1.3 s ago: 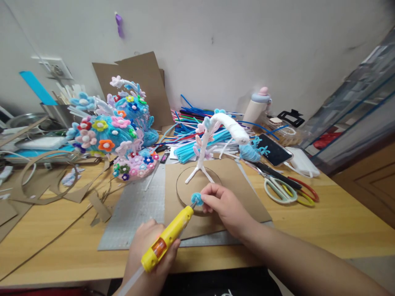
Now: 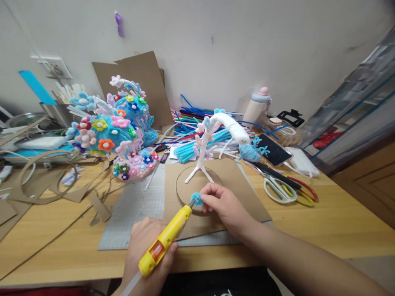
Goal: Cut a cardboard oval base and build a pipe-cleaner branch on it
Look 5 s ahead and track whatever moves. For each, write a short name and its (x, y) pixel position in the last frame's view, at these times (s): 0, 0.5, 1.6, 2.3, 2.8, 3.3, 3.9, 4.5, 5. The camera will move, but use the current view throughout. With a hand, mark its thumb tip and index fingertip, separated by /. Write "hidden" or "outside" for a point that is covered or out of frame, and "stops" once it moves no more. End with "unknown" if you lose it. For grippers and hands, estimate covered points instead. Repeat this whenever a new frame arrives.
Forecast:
yellow hot glue gun: (165, 239) (169, 241) hidden (79, 215) (90, 217) (87, 220) stops
small blue pipe-cleaner coil: (197, 199) (197, 197) (200, 184) (201, 184) (206, 177) (202, 189) stops
right hand: (199, 196)/(204, 200) (199, 193)/(204, 198) (206, 184)/(204, 186) (209, 188)/(205, 188) (214, 183)/(208, 182) (213, 194)/(204, 194) (212, 197)/(203, 197) (230, 168)/(225, 164) (204, 195)/(204, 186)

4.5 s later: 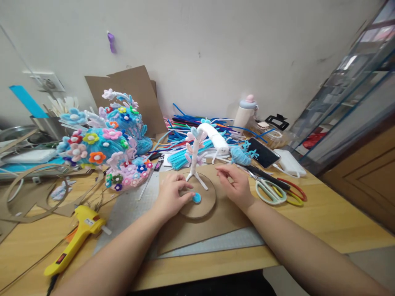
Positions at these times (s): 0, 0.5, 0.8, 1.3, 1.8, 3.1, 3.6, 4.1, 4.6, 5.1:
left hand: (195, 193)/(193, 189) (181, 188)/(183, 185) (181, 190)/(183, 186) (181, 192)/(185, 187) (173, 189)/(178, 183) (176, 187)/(180, 181) (173, 188)/(181, 182) (183, 195)/(195, 192) stops
right hand: (221, 174)/(216, 170) (198, 202)/(198, 193) (195, 201)/(197, 194) (194, 191)/(195, 187) (204, 200)/(193, 194) (208, 186)/(198, 182) (215, 172)/(219, 185) (214, 174)/(212, 186) (213, 175)/(210, 185) (205, 197)/(197, 198)

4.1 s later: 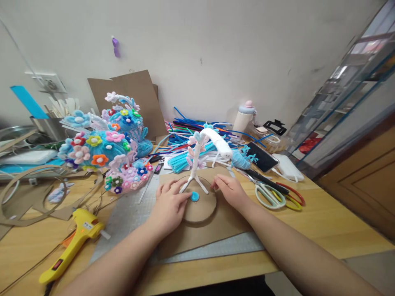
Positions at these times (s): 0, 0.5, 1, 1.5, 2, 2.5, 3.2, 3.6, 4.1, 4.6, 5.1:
left hand: (185, 198)/(196, 196) (185, 198)/(197, 196) (182, 197)/(196, 194) (171, 190)/(181, 188) (171, 191)/(181, 188) (175, 190)/(186, 188) (180, 195)/(191, 193) (180, 194)/(190, 192) (183, 199)/(194, 196) (184, 200)/(196, 201) (184, 200)/(196, 201)
right hand: (215, 178)/(213, 189) (214, 178)/(211, 189) (207, 201)/(199, 202) (205, 206)/(193, 202) (203, 201)/(196, 202) (204, 205)/(192, 204) (211, 184)/(210, 176) (212, 183)/(213, 175) (210, 182)/(209, 181) (197, 199)/(195, 198) (198, 195)/(198, 198)

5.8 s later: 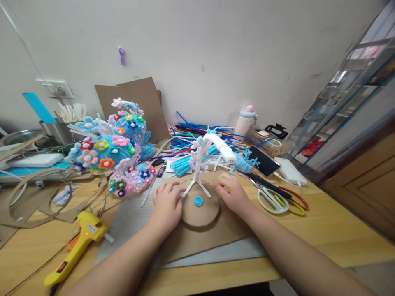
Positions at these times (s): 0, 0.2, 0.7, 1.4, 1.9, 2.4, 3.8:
right hand: (214, 184)/(219, 191) (219, 183)/(218, 184) (225, 179)/(224, 179) (224, 181)/(226, 185) (212, 200)/(195, 201) (211, 203)/(195, 201) (224, 173)/(227, 188)

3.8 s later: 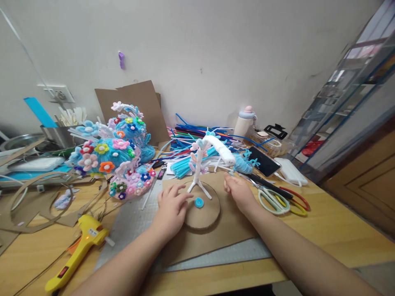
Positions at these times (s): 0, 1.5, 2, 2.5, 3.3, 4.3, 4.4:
right hand: (224, 175)/(227, 189) (225, 177)/(226, 184) (222, 179)/(223, 185) (213, 191)/(219, 202) (209, 208)/(197, 205) (208, 206)/(197, 207) (212, 199)/(201, 199)

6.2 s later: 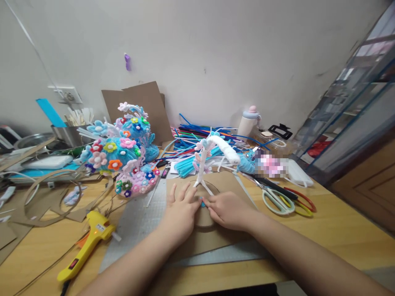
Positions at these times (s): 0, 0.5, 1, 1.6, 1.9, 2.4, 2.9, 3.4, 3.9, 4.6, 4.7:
left hand: (191, 208)/(203, 202) (180, 198)/(190, 188) (179, 196)/(185, 188) (181, 196)/(186, 189) (182, 197)/(187, 191) (184, 203)/(198, 197) (190, 207)/(203, 203) (192, 212)/(204, 207) (184, 204)/(193, 193) (183, 198)/(190, 193) (183, 198)/(189, 193)
right hand: (210, 209)/(201, 201) (214, 192)/(208, 192) (202, 201)/(200, 200) (201, 203)/(201, 199) (201, 203)/(200, 199) (206, 194)/(202, 195) (214, 202)/(200, 201) (211, 210)/(200, 208) (208, 195)/(205, 195) (201, 203)/(201, 200) (201, 203)/(201, 200)

